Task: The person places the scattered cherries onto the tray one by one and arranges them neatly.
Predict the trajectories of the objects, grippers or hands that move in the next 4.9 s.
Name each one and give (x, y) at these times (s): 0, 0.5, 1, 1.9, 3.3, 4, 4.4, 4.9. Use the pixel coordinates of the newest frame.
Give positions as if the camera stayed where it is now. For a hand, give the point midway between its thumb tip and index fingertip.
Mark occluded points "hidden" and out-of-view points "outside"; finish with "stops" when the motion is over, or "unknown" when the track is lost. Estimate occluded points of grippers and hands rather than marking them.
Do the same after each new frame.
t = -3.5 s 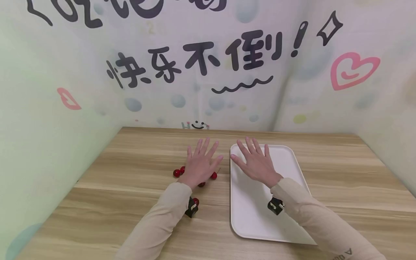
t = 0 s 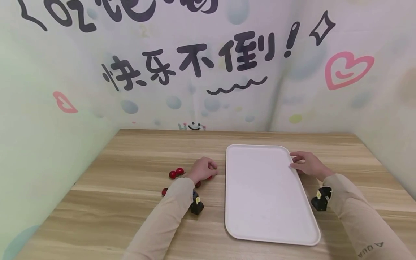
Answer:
red cherry with stem: (210, 178) (209, 178) (210, 178) (211, 179) (221, 179) (238, 170) (254, 179) (265, 169)
left hand: (217, 170) (216, 171) (217, 171) (218, 172) (225, 167) (243, 159) (260, 166) (269, 158)

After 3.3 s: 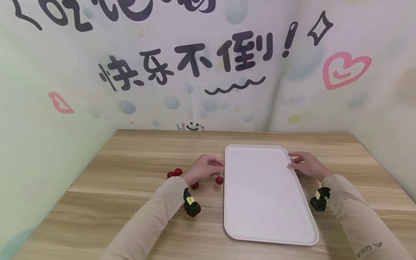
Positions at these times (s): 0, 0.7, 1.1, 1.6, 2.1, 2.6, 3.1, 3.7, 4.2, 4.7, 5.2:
red cherry with stem: (219, 180) (236, 170) (252, 179) (264, 169) (277, 172) stops
left hand: (223, 167) (241, 159) (258, 166) (267, 158) (278, 159) (280, 162) (279, 162) (278, 163) (273, 160) (262, 158) (233, 161)

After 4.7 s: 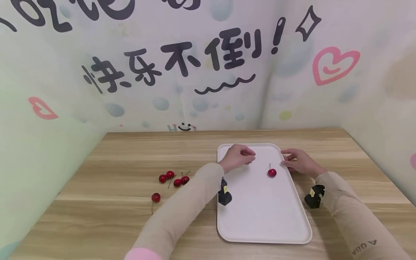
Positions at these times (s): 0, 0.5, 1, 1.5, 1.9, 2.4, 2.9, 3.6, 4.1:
red cherry with stem: (180, 209) (180, 209) (180, 209) (180, 209) (180, 209) (179, 208) (180, 204) (185, 193) (196, 180)
left hand: (254, 157) (224, 162) (191, 176) (177, 199) (175, 207) (175, 210) (175, 207) (184, 192) (197, 178)

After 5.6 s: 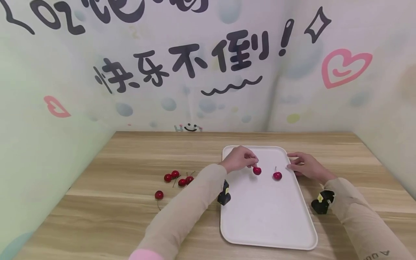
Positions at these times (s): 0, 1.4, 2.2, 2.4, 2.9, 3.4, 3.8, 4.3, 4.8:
red cherry with stem: (257, 170) (263, 174) stops
left hand: (257, 162) (264, 168) (263, 166) (263, 167) (264, 168) (257, 162) (243, 162) (215, 169) (200, 178)

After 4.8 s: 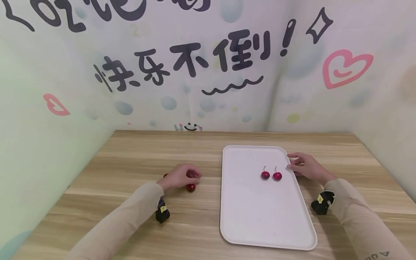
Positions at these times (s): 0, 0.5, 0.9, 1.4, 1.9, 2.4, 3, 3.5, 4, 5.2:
red cherry with stem: (191, 187) (189, 189) (190, 190) (190, 187) (203, 189) (221, 188) (245, 179) (249, 171) (251, 172) (253, 173)
left hand: (200, 178) (199, 180) (200, 180) (201, 179) (210, 179) (226, 177) (250, 168) (253, 160) (255, 161) (256, 164)

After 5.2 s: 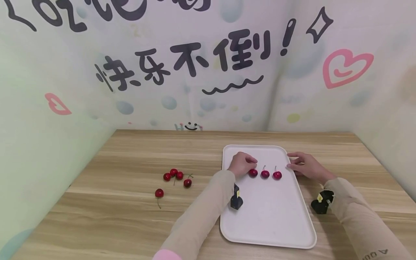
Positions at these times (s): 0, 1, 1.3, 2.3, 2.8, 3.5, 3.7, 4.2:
left hand: (256, 164) (254, 162) (247, 157) (199, 167) (192, 173) (193, 176) (193, 175) (195, 171)

